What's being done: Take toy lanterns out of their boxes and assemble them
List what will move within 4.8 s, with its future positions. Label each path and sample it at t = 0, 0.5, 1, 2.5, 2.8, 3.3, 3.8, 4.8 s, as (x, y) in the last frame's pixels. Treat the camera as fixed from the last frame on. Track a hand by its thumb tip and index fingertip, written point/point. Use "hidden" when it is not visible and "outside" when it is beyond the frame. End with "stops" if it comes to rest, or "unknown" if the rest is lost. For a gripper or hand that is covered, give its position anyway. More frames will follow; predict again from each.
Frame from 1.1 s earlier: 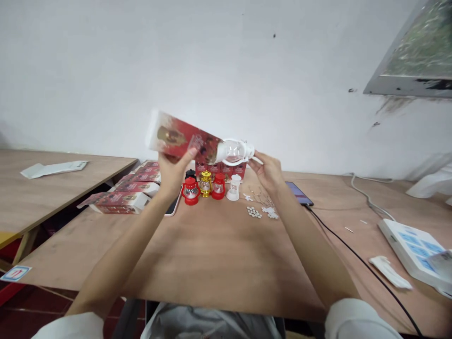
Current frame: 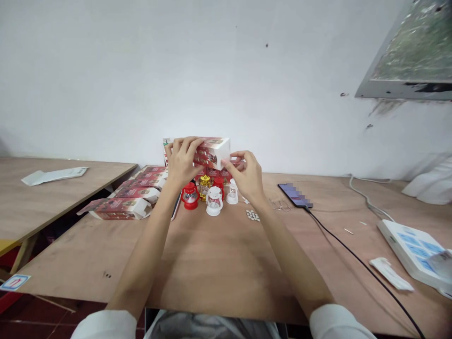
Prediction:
red lantern box: (205, 153) (200, 155) (206, 151) (163, 163) (160, 166) stops
white toy lantern: (214, 201) (214, 201) (214, 201) (214, 202) (216, 206) (219, 218) (219, 219) (216, 211)
left hand: (203, 163)/(205, 141) (200, 163)/(202, 141) (203, 160)/(206, 140) (161, 167)/(163, 154) (206, 217)/(201, 196) (192, 200)/(194, 191) (198, 198)/(189, 181) (215, 223)/(207, 213)
right hand: (225, 161)/(231, 158) (224, 172)/(226, 170) (245, 157)/(241, 137) (213, 201)/(209, 190) (223, 199)/(222, 193) (229, 210)/(228, 206) (229, 211)/(228, 207) (223, 219)/(224, 219)

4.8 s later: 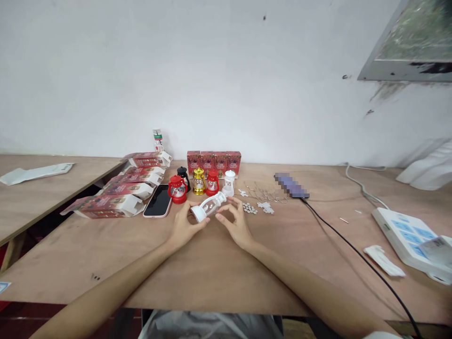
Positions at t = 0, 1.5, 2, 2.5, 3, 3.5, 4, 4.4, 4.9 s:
white toy lantern: (210, 206) (206, 212) (206, 212) (191, 208) (208, 228) (208, 229) (203, 219) (203, 218) (205, 224)
left hand: (208, 219)/(201, 208) (202, 210)/(197, 211) (202, 210)/(198, 212) (200, 211)/(189, 195) (214, 229)/(218, 216) (214, 231)/(218, 216) (203, 221)/(208, 206) (204, 222)/(206, 204) (211, 225)/(210, 212)
right hand: (217, 214)/(218, 215) (265, 169)/(263, 173) (264, 186)/(260, 190) (256, 180)/(253, 182) (218, 229)/(214, 229) (217, 232)/(216, 232) (243, 196)/(241, 199) (248, 186)/(245, 189) (214, 229)/(210, 228)

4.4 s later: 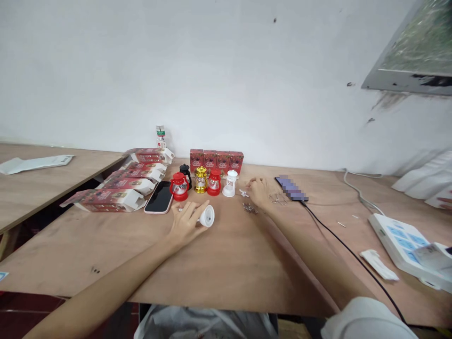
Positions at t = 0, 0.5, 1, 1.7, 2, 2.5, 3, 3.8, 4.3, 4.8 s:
white toy lantern: (205, 216) (207, 221) (209, 227) (210, 224) (210, 222) (206, 219) (207, 219) (208, 222) (209, 228) (208, 227)
left hand: (205, 220)/(207, 202) (211, 223)/(211, 210) (212, 226)/(214, 215) (211, 225)/(214, 212) (211, 223)/(215, 210) (205, 222)/(212, 207) (206, 223)/(213, 208) (210, 224)/(213, 209) (214, 228)/(217, 215) (215, 229)/(217, 215)
right hand: (248, 186)/(245, 189) (215, 226)/(212, 225) (215, 222)/(215, 224) (215, 217)/(215, 220) (215, 217)/(214, 220) (263, 195)/(260, 198) (262, 198)/(261, 203) (227, 215)/(225, 217) (211, 228)/(212, 231) (213, 228)/(213, 231)

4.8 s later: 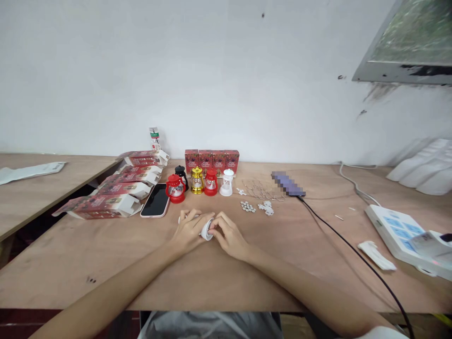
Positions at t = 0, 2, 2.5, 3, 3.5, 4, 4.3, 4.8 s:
white toy lantern: (206, 229) (192, 189) (189, 193) stops
red lantern box: (232, 159) (232, 159) (232, 159) (232, 159) (232, 160) (255, 146) (239, 186) (220, 211)
left hand: (213, 230)/(215, 215) (203, 209)/(211, 204) (226, 224)/(231, 214) (229, 228)/(232, 213) (229, 228)/(232, 213) (230, 229)/(233, 216) (221, 217)/(222, 203) (207, 206)/(206, 200)
right hand: (211, 229)/(211, 232) (246, 201)/(250, 198) (250, 204)/(248, 202) (247, 180)/(246, 183) (237, 165)/(233, 150) (255, 149)/(264, 133) (262, 178)/(262, 168) (254, 204)/(249, 194)

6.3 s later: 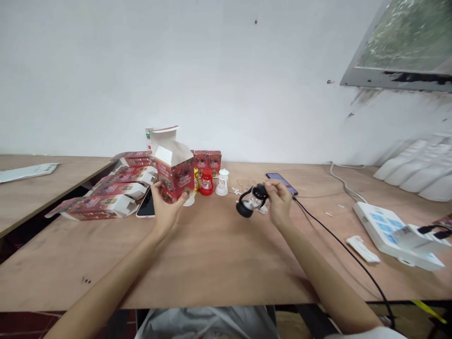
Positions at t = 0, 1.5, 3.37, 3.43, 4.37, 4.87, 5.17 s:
red lantern box: (173, 169) (212, 199) (119, 165) (112, 164) (126, 160) (133, 159) (133, 159)
black toy lantern: (252, 200) (247, 209) (247, 209) (247, 209) (245, 210) (227, 219) (219, 216)
left hand: (187, 193)/(169, 182) (201, 209)/(194, 190) (130, 168)/(130, 175) (122, 165)/(120, 172) unknown
right hand: (266, 184)/(265, 188) (226, 235)/(222, 223) (217, 237)/(220, 245) (217, 238)/(220, 246) (234, 216)/(230, 202) (225, 222)/(230, 203) (234, 213)/(233, 205)

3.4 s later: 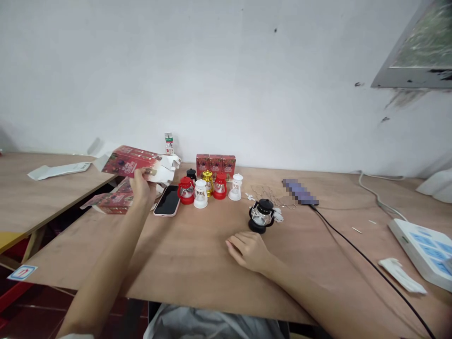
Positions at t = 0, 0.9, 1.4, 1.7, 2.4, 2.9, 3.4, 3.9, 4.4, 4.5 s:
red lantern box: (138, 164) (149, 161) (155, 160) stops
black toy lantern: (261, 216) (261, 215) (241, 223) (233, 219) (234, 226) (232, 225) (229, 220) (226, 216) (231, 220) (232, 221)
right hand: (230, 242)/(232, 250) (248, 220)/(245, 207) (239, 226)/(244, 208) (248, 218)/(248, 209) (239, 219)/(242, 221) (240, 221)/(242, 222) (243, 213)/(246, 216) (243, 217)/(244, 217) (249, 206)/(249, 209) (249, 206)/(248, 209)

